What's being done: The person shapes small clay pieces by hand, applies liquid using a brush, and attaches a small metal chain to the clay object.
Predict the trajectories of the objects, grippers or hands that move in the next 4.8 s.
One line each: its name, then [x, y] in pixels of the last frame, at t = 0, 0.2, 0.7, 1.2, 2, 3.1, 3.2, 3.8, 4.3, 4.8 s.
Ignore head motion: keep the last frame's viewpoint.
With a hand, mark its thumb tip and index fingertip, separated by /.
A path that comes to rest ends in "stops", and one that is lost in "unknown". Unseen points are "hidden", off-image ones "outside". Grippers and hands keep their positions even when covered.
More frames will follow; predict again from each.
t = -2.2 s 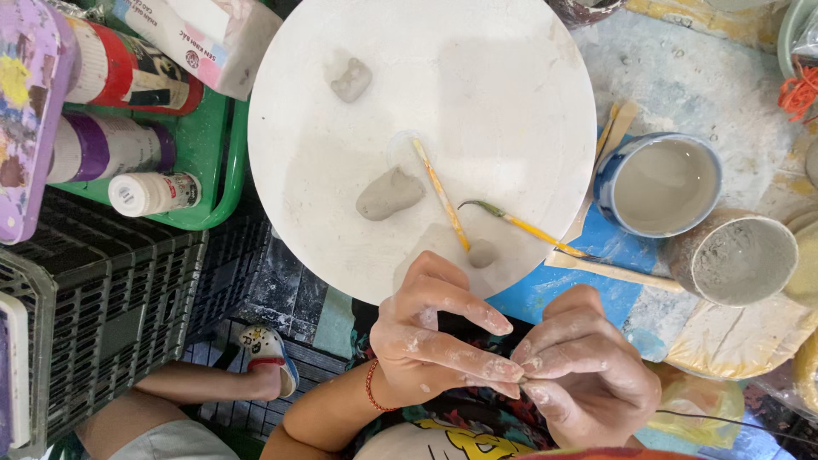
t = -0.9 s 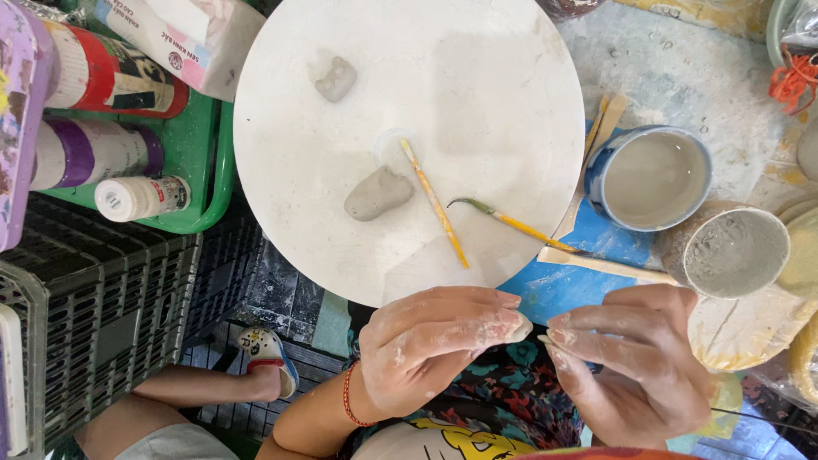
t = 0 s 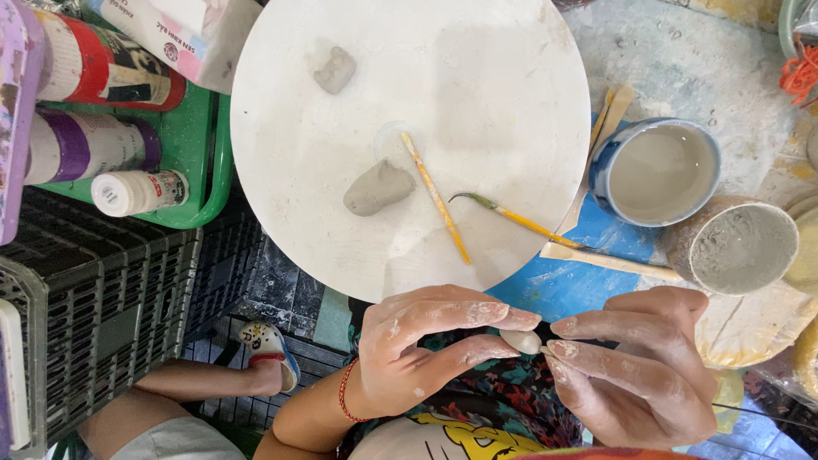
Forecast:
small rounded gray clay piece: [521, 341] [523, 341] [523, 339] [525, 339] [524, 331] [483, 344] [474, 334] [458, 296] [471, 304] [479, 313]
yellow brush with curved dark tip: [521, 221] [521, 221] [521, 221] [521, 221] [521, 221] [521, 221] [521, 221] [512, 222] [630, 317] [579, 382]
tiny metal chain piece: [543, 350] [546, 348] [546, 344] [549, 339] [549, 329] hidden hidden [456, 239] stops
left hand: [495, 348]/[500, 304] [498, 347]/[502, 305] [499, 349]/[505, 305] [499, 347]/[505, 303] [501, 340]/[502, 301] [463, 347]/[450, 312] [456, 336]/[441, 304] [448, 307]/[426, 267] [453, 314]/[442, 273] [461, 320]/[453, 285]
right hand: [540, 351]/[575, 342] [541, 349]/[577, 342] [543, 347]/[577, 336] [542, 348]/[573, 339] [552, 339]/[573, 323] [517, 292]/[564, 280] [510, 278]/[550, 274] [518, 230]/[533, 226] [637, 340]/[650, 322] [614, 412]/[588, 370]

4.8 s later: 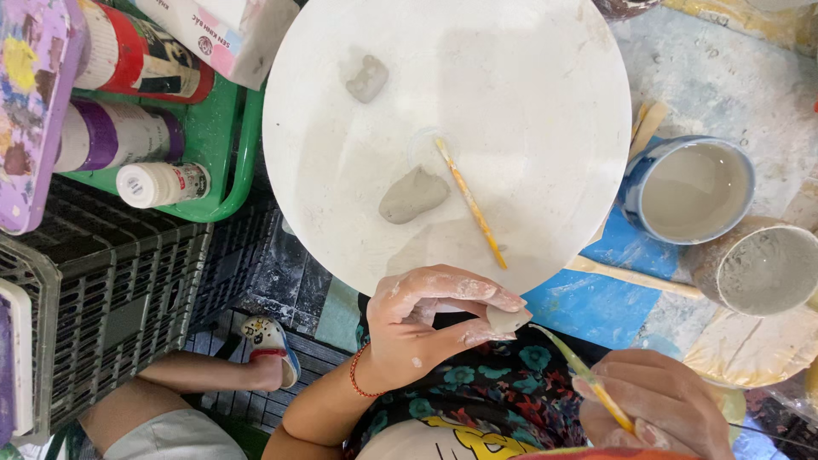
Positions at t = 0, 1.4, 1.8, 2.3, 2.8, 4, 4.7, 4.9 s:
yellow brush with curved dark tip: [601, 394] [572, 407] [564, 410] [582, 421] [575, 402] [564, 387] [599, 405] [593, 401]
left hand: [486, 325]/[482, 290] [483, 332]/[470, 301] [482, 331]/[471, 299] [480, 328]/[473, 293] [486, 328]/[477, 298] [481, 315]/[471, 286] [493, 329]/[499, 296] [495, 329]/[501, 296]
right hand: [634, 425]/[608, 380] [550, 412]/[591, 394] [548, 418]/[574, 387] [555, 399]/[580, 390] [547, 387]/[587, 383] [563, 377]/[584, 362] [591, 416]/[602, 383] [589, 421]/[603, 392]

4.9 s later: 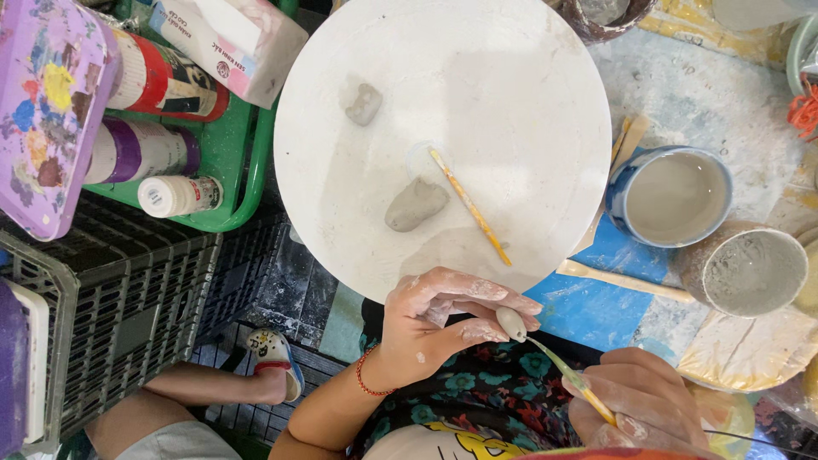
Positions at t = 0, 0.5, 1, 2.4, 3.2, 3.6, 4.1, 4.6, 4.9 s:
small rounded gray clay piece: [511, 323] [512, 327] [511, 329] [513, 320] [512, 320] [512, 321] [458, 301] [474, 304] [484, 315]
yellow brush with curved dark tip: [591, 397] [588, 392] [601, 404] [579, 400] [575, 402] [621, 410] [524, 225] stops
tiny metal chain piece: [505, 245] [505, 245] [505, 245] [505, 245] [505, 245] [505, 245] [505, 245] [501, 251] [510, 276]
left hand: [491, 326]/[496, 294] [495, 328]/[488, 303] [494, 329]/[493, 300] [492, 323]/[503, 274] [494, 329]/[498, 282] [493, 328]/[498, 282] [466, 314]/[436, 291] [471, 317]/[450, 297] [471, 321]/[460, 305]
right hand: [587, 418]/[600, 389] [579, 406]/[583, 377] [590, 417]/[594, 381] [570, 392]/[588, 372] [561, 407]/[589, 374] [585, 389]/[597, 364] [528, 256]/[529, 236] [509, 267]/[515, 254] [545, 290]/[564, 278]

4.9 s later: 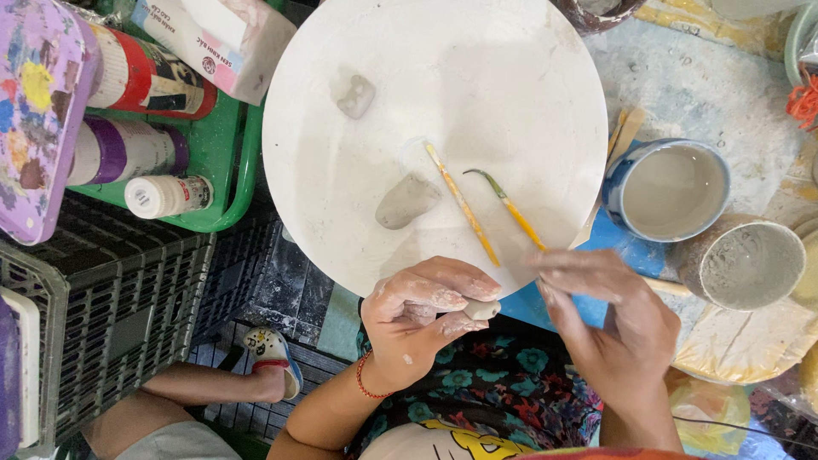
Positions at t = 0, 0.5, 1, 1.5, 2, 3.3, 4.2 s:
small rounded gray clay piece: [482, 309] [493, 302] [508, 309] [514, 315] [519, 317] [522, 315] [527, 297]
tiny metal chain piece: [509, 269] [527, 314] [537, 318] [534, 323] [537, 325] [545, 323] [551, 305]
left hand: [469, 316]/[458, 299] [481, 312]/[469, 280] [494, 321]/[488, 280] [498, 327]/[496, 289] [502, 331]/[503, 290] [505, 327]/[507, 280] [515, 313]/[501, 257]
right hand: [543, 284]/[562, 271] [540, 325]/[562, 309] [539, 324]/[569, 306] [532, 342]/[558, 312] [530, 346]/[561, 318] [543, 336]/[575, 316] [556, 320]/[575, 295]

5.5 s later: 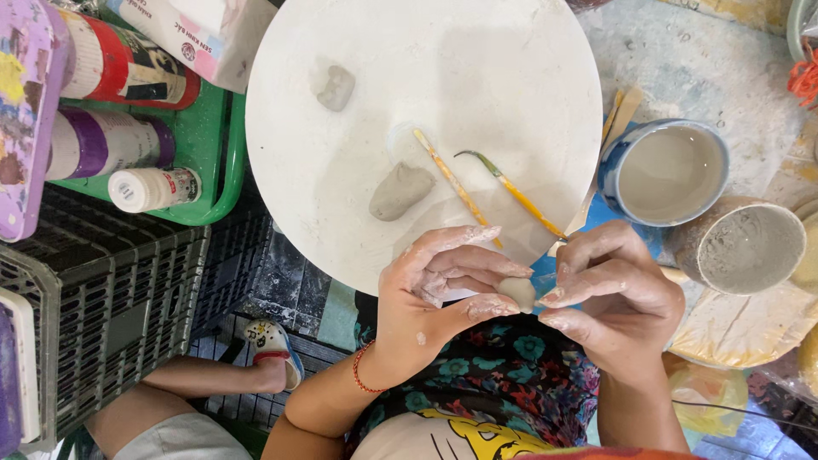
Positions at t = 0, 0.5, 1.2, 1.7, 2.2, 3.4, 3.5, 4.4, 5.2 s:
small rounded gray clay piece: [516, 294] [516, 296] [428, 272] [344, 376] outside outside outside hidden hidden
thin clay-stained yellow brush: [458, 188] [458, 188] [458, 188] [504, 268] outside [809, 335] [777, 286] hidden hidden
left hand: [499, 303]/[487, 228] [501, 308]/[489, 233] [429, 294]/[401, 230] [358, 390]/[331, 362] outside/[607, 444] outside outside unknown
right hand: [545, 317]/[560, 296] [538, 315]/[553, 299] [522, 258]/[534, 247] [557, 342]/[575, 329] outside outside outside/[799, 318] unknown

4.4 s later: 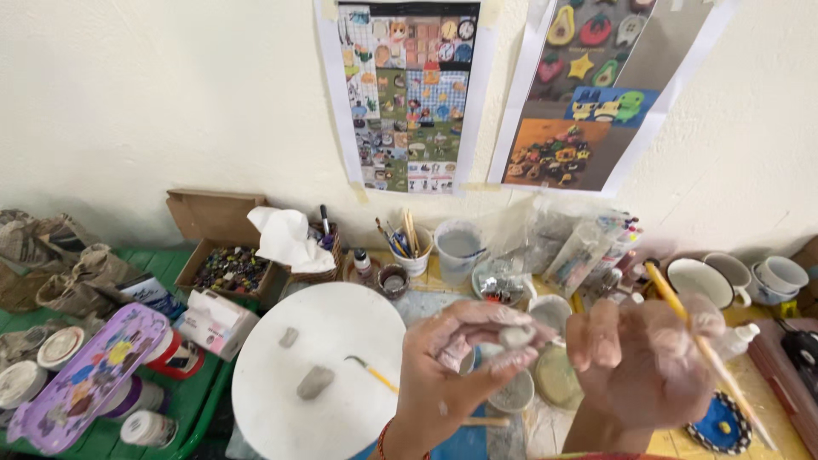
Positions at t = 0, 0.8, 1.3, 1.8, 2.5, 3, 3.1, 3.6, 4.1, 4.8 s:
small rounded gray clay piece: [515, 336] [530, 309] [526, 292] [521, 288] [523, 288] [526, 288] [524, 288] [459, 263] [452, 259] [501, 292]
thin clay-stained yellow brush: [707, 351] [583, 355] [585, 346] [584, 345] [593, 340] [599, 338] [597, 336] [526, 297] [545, 279] [581, 247]
left hand: [524, 360]/[518, 321] [542, 320]/[530, 290] [532, 302]/[533, 272] [530, 296]/[529, 268] [530, 296]/[530, 271] [528, 295]/[531, 271] [526, 297]/[530, 271] [459, 275]/[462, 253] [455, 268]/[454, 248] [499, 307]/[503, 278]
right hand: [706, 362]/[703, 337] [590, 349]/[573, 334] [584, 328]/[561, 329] [566, 314]/[558, 321] [593, 314]/[601, 324] [598, 313]/[612, 322] [596, 308]/[614, 314] [509, 304]/[509, 298] [449, 309]/[458, 313] [602, 235]/[585, 251]

